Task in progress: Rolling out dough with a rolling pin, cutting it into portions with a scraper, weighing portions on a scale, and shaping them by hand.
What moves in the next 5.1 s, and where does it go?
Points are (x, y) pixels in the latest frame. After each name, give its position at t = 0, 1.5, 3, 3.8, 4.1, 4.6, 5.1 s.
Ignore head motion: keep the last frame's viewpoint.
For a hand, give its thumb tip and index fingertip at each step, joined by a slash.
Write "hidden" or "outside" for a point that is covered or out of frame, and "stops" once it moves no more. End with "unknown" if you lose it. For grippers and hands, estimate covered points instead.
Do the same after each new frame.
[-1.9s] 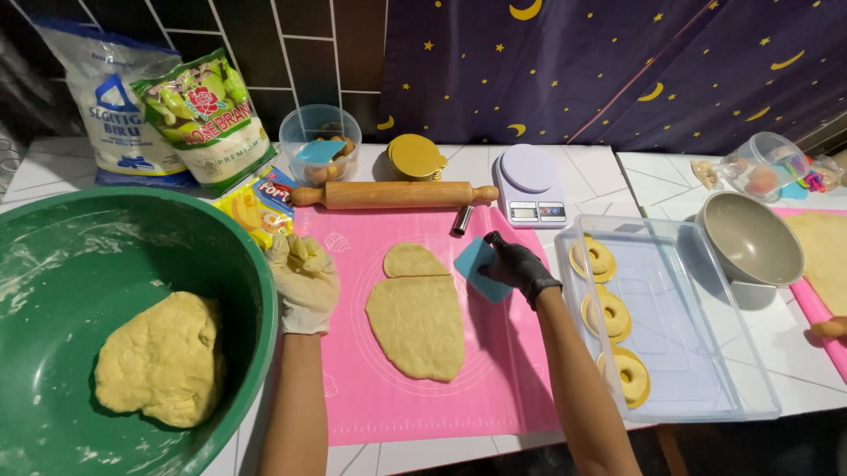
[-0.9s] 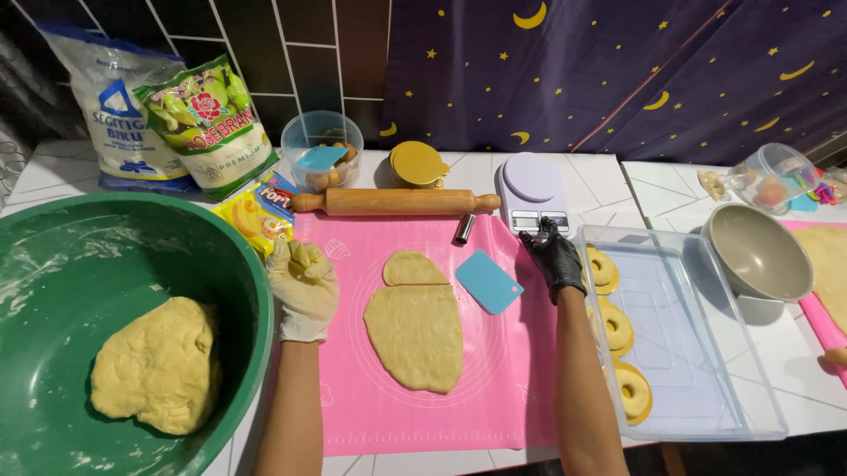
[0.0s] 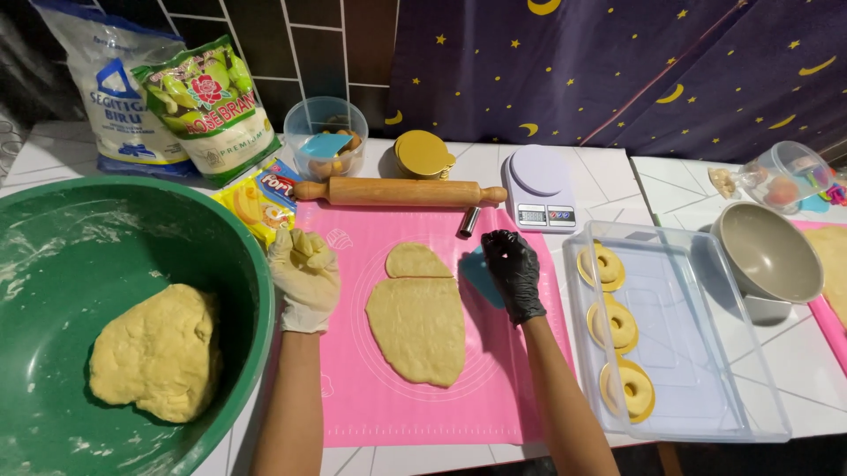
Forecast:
half-round dough portion: (416, 260) (416, 260) (554, 164) (543, 168) stops
right hand: (486, 240)/(488, 240) (427, 251)/(424, 243) (563, 147)/(572, 139) (561, 157)/(562, 153) (568, 168)/(566, 163) (594, 172)/(592, 164) (526, 220)/(521, 215)

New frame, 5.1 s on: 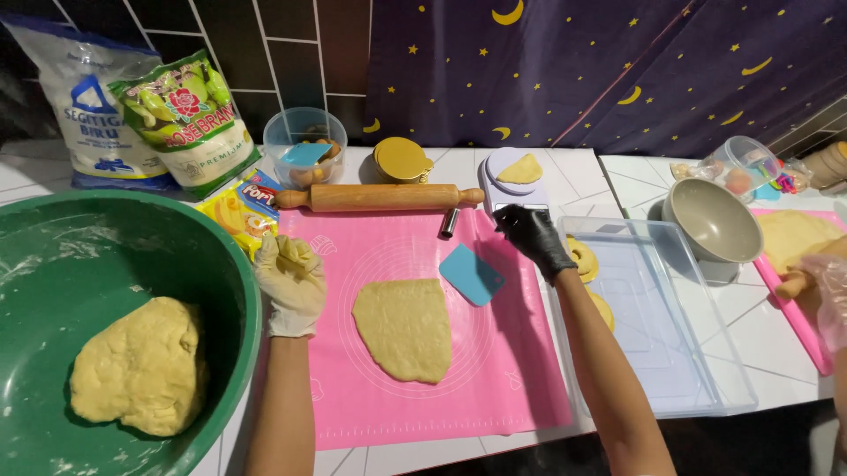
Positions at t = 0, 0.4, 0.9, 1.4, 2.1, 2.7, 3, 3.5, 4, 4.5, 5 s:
blue plastic dough scraper: (471, 275) (466, 275) (432, 281) (425, 281) (419, 277) (414, 276) (412, 274) (437, 289) (479, 317) (460, 274) (463, 271)
right hand: (501, 218)/(496, 213) (459, 283)/(474, 245) (434, 283)/(438, 254) (428, 285)/(427, 257) (426, 286)/(424, 259) (423, 288)/(419, 262) (421, 285)/(418, 256) (439, 300)/(430, 266) (477, 322)/(465, 288) (456, 279)/(462, 249) (456, 275)/(463, 251)

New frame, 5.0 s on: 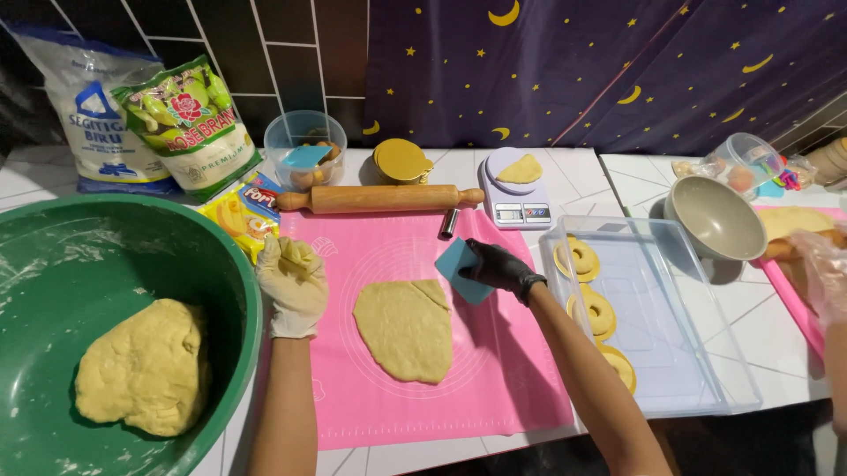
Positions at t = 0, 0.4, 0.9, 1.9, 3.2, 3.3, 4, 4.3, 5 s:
blue plastic dough scraper: (463, 270) (456, 267) (473, 267) (483, 272) stops
small dough wedge: (433, 291) (432, 269) (435, 278) (464, 235) (526, 169) stops
left hand: (270, 237)/(284, 258) (272, 239)/(285, 259) (270, 238)/(284, 256) (270, 238)/(285, 256) (241, 243)/(254, 216) (246, 245)/(275, 205) (253, 238)/(290, 202) (251, 240)/(290, 210) (252, 241)/(295, 211)
right hand: (457, 274)/(464, 250) (444, 268)/(447, 250) (473, 266)/(487, 221) (480, 232)/(472, 233) (567, 183)/(577, 185) (536, 192)/(545, 186) (415, 275)/(416, 264) (372, 303)/(373, 278) (389, 297)/(383, 287)

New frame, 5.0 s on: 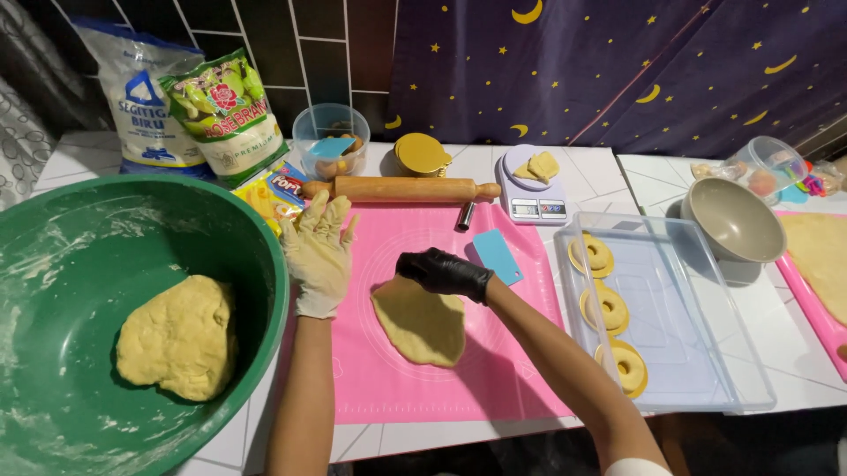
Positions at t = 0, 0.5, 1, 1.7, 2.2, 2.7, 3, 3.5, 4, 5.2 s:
large flattened dough sheet: (420, 320) (429, 329) (426, 337) (447, 330) (449, 342) (469, 268) (409, 217) (407, 245) stops
left hand: (282, 220)/(322, 195) (284, 220)/(325, 196) (283, 221)/(324, 197) (284, 223)/(325, 199) (284, 223)/(326, 198) (284, 221)/(325, 198) (283, 223)/(323, 198) (282, 223)/(323, 198) (288, 221)/(327, 197) (311, 246)/(325, 225)
right hand: (407, 282)/(401, 272) (460, 327)/(449, 327) (402, 345)/(386, 319) (452, 317)/(430, 295) (451, 347)/(436, 316) (456, 267)/(452, 253) (417, 248)/(417, 224) (377, 205)/(389, 167) (473, 228)/(478, 211) (563, 272)/(568, 260)

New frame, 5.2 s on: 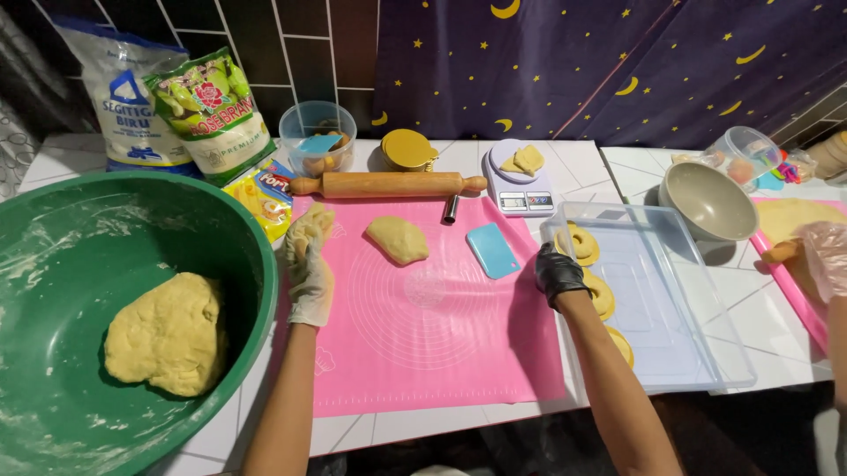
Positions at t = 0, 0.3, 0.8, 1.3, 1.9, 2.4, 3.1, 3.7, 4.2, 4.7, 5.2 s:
half-round dough portion: (517, 163) (517, 163) (517, 163) (517, 163) (514, 154) (518, 155) (512, 149) (493, 174) (435, 252) (424, 254) (421, 255)
left hand: (301, 240)/(314, 219) (294, 244)/(311, 228) (301, 234)/(311, 229) (300, 232)/(313, 226) (301, 237)/(316, 222) (291, 246)/(317, 228) (293, 242)/(315, 228) (322, 233)/(329, 210) (337, 232)/(342, 211) (332, 235)/(338, 216) (325, 238)/(338, 214)
right hand: (549, 260)/(554, 248) (534, 234)/(536, 231) (515, 220)/(526, 225) (531, 202)/(532, 206) (528, 152)/(538, 158) (537, 150)/(541, 151) (516, 158)/(525, 153) (504, 163)/(494, 164) (438, 222)/(435, 238) (432, 216)/(405, 216) (434, 224)/(407, 233)

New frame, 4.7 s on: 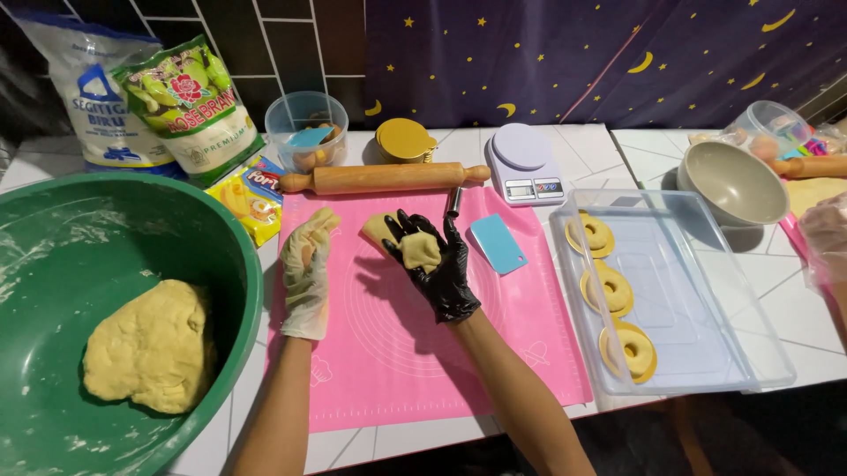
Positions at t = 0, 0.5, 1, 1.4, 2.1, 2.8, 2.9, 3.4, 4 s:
half-round dough portion: (420, 251) (415, 253) (415, 254) (422, 242) (427, 253) (438, 249) (434, 256) (433, 247) (421, 244)
left hand: (318, 234)/(325, 213) (311, 237)/(325, 210) (335, 222)/(336, 207) (360, 234)/(363, 231) (379, 245)/(368, 236) (369, 250)/(363, 240) stops
right hand: (430, 210)/(401, 211) (431, 218)/(402, 229) (426, 223)/(405, 223) (432, 215)/(410, 214) (446, 219)/(416, 215) (452, 220)/(422, 218) (449, 224)/(428, 225) (446, 222)/(419, 221) (427, 223)/(416, 223)

